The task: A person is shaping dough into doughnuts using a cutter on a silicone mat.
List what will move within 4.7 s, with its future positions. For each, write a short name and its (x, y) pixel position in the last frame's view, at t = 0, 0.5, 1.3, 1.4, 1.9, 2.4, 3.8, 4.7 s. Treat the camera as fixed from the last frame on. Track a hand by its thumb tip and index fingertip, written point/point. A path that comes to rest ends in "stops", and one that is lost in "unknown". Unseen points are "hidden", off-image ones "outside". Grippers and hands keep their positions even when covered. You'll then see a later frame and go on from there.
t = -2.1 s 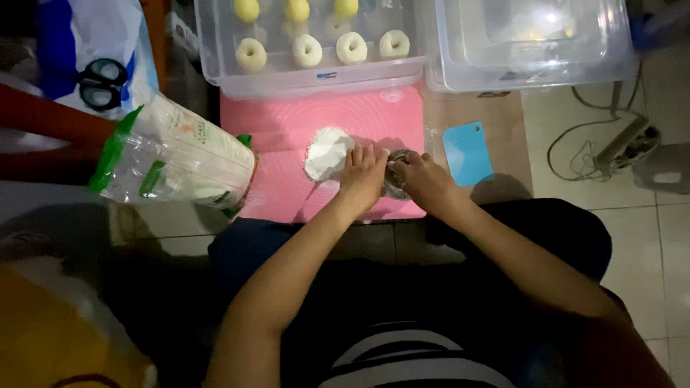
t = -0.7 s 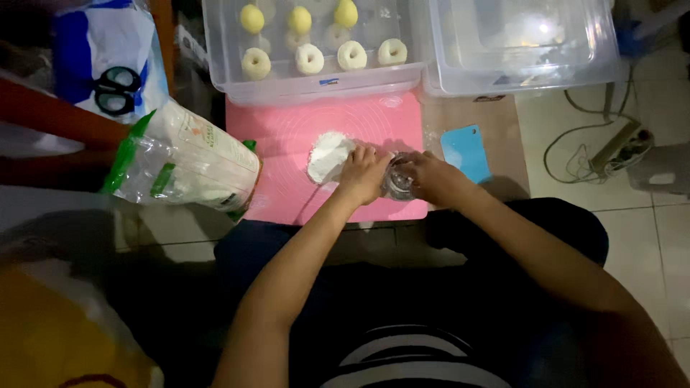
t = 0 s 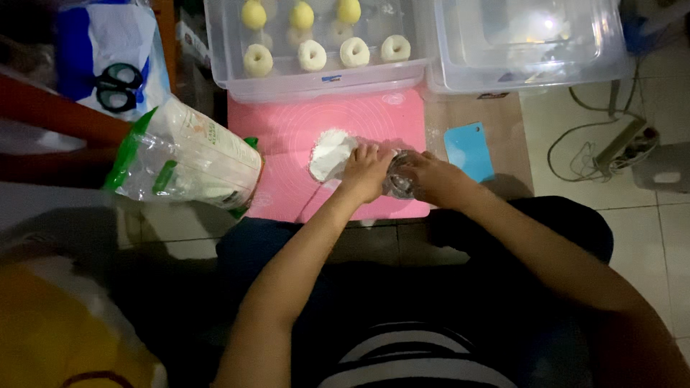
clear round doughnut mold base: (403, 178) (407, 178) (407, 174) (404, 173) (412, 147) (409, 190) stops
small floury doughnut cutter press: (404, 169) (420, 131) stops
piece of doughnut dough: hidden (406, 176) (406, 174) (404, 171) (420, 156) (441, 136) (372, 121) (353, 109)
left hand: (373, 183)/(390, 158) (386, 194)/(390, 156) (393, 198)/(391, 159) (404, 194)/(388, 169) (410, 177)/(415, 153) (407, 182)/(390, 172) (386, 130)/(364, 127) (329, 86)/(340, 97)
right hand: (414, 183)/(399, 176) (415, 143)/(415, 140) (419, 187)/(411, 182) (418, 189)/(412, 185) (430, 154)/(411, 152) (440, 134)/(430, 133) (401, 123)/(403, 97) (377, 47)/(353, 92)

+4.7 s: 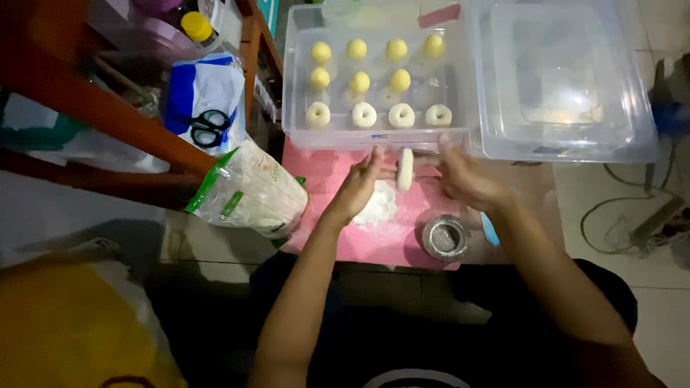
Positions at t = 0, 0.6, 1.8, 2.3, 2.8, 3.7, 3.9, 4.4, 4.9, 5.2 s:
piece of doughnut dough: (405, 169) (406, 166) (428, 78) (437, 78) stops
piece of doughnut dough: (400, 81) (400, 81) (400, 81) (400, 81) (399, 74) (364, 201) (362, 196) (365, 204) stops
left hand: (385, 148)/(389, 155) (385, 150)/(398, 160) (350, 135)/(357, 157) (347, 136)/(352, 149) (330, 125)/(334, 145) (340, 119)/(337, 135) (341, 121)/(336, 137) (340, 121)/(336, 136) (345, 123)/(344, 144) (348, 122)/(343, 140)
right hand: (433, 125)/(402, 153) (427, 139)/(403, 153) (425, 70)/(424, 53) (446, 68)/(430, 65) (417, 97)/(412, 97) (360, 210)/(360, 199) (367, 203)/(368, 187) (365, 210)/(365, 197) (375, 206)/(369, 200) (369, 207)/(365, 200)

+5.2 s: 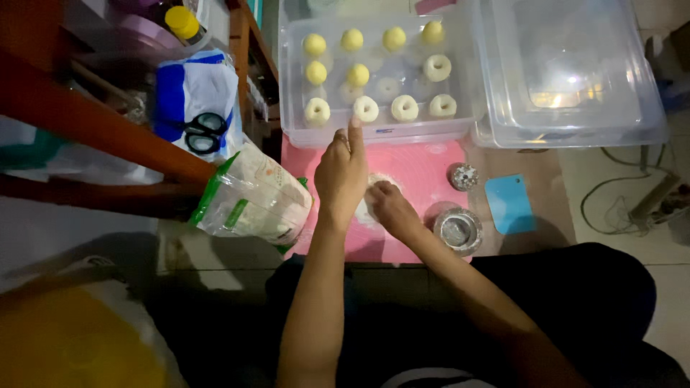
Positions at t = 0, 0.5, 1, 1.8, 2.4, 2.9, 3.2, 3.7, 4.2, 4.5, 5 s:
small floury doughnut cutter press: (463, 177) (463, 177) (463, 177) (463, 177) (463, 177) (463, 177) (469, 175) (465, 177) (466, 224) (461, 224) (459, 224)
piece of doughnut dough: (371, 197) (366, 202) (371, 200) (380, 196) (461, 220) (450, 229) (462, 229) (461, 230) hidden hidden hidden
left hand: (359, 119)/(349, 137) (362, 119)/(351, 138) (363, 120)/(351, 137) (365, 119)/(356, 139) (430, 179)/(417, 186) (435, 218)/(429, 209) (465, 235)/(457, 210) (459, 239)/(462, 216) (442, 245)/(440, 201) (438, 242)/(440, 205) (427, 234)/(438, 209)
right hand: (374, 204)/(369, 197) (370, 206)/(369, 195) (375, 209)/(370, 194) (375, 206)/(373, 186) (455, 229)/(457, 212) (453, 235)/(450, 224) (459, 182)/(466, 161) (457, 192)/(460, 167) (464, 231)/(461, 216) (462, 239)/(458, 224) (458, 238)/(456, 229)

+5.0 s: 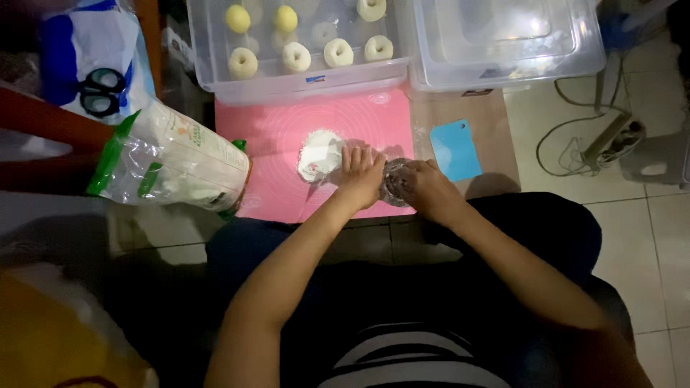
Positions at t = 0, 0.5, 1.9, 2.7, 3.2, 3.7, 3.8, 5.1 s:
clear round doughnut mold base: (399, 184) (399, 184) (400, 184) (400, 184) (401, 184) (392, 164) (397, 155) (392, 179)
small floury doughnut cutter press: (400, 177) (400, 175) (401, 177) (397, 134) stops
piece of doughnut dough: hidden hidden hidden (399, 185) (398, 182) (397, 163) (396, 159) (383, 117)
left hand: (372, 191)/(381, 164) (374, 193)/(380, 163) (381, 195)/(384, 161) (380, 197)/(384, 161) (385, 198)/(380, 163) (397, 180)/(380, 154) (400, 173)/(396, 158) (392, 136)/(374, 114)
right hand: (399, 192)/(397, 183) (401, 193)/(398, 182) (406, 193)/(401, 181) (411, 157)/(412, 163) (406, 203)/(403, 195) (399, 177)/(396, 170) (412, 162)/(395, 153) (415, 123)/(388, 128)

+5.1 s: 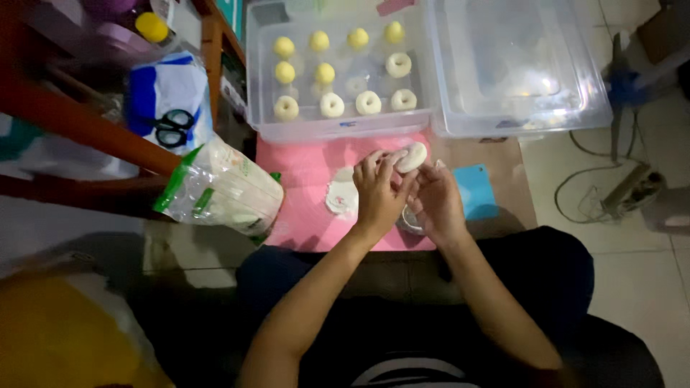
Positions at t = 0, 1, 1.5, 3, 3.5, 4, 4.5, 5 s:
piece of doughnut dough: (411, 157) (364, 142) (365, 140) (353, 122) (359, 74) (362, 72) stops
piece of doughnut dough: (325, 73) (325, 73) (325, 73) (325, 73) (325, 73) (323, 78) (326, 96) (339, 183)
left hand: (418, 174)/(403, 154) (323, 112)/(346, 121) (337, 121)/(341, 122) (310, 116)/(309, 137) (291, 117)/(291, 133) (277, 113)/(287, 126) (265, 108)/(272, 121) (275, 109)/(282, 122)
right hand: (439, 163)/(415, 167) (381, 118)/(379, 131) (377, 106)/(348, 138) (353, 116)/(352, 120) (357, 66)/(362, 54) (323, 67)/(320, 60) (332, 99)/(330, 86) (342, 179)/(342, 163)

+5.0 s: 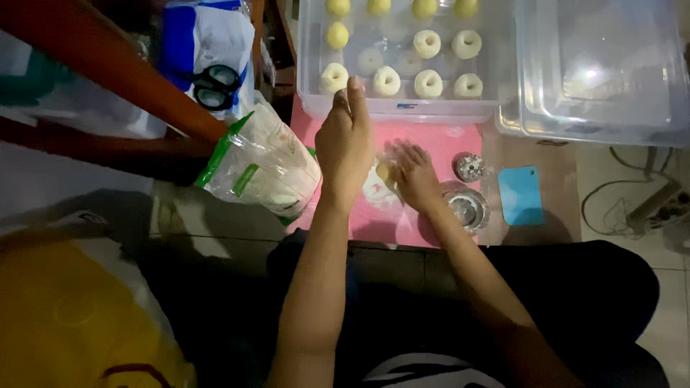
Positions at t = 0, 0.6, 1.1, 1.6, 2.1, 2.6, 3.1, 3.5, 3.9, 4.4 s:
piece of doughnut dough: (385, 171) (392, 173) (388, 181) (385, 180) (386, 184) (412, 182) (443, 179) (469, 211) stops
left hand: (357, 85)/(349, 99) (367, 84)/(353, 98) (368, 88)/(352, 100) (367, 93)/(351, 104) (371, 90)/(373, 116) (373, 90)/(375, 111) (420, 101)/(402, 121) (446, 153)/(429, 155) (449, 184)/(438, 184) (453, 206)/(439, 197)
right hand: (389, 167)/(390, 150) (391, 176)/(393, 168) (395, 190)/(386, 170) (394, 186)/(386, 167) (387, 184)/(388, 162) (388, 172)/(386, 169) (449, 170)/(437, 164) (470, 211)/(475, 199) (459, 218)/(462, 202) (457, 248)/(460, 196)

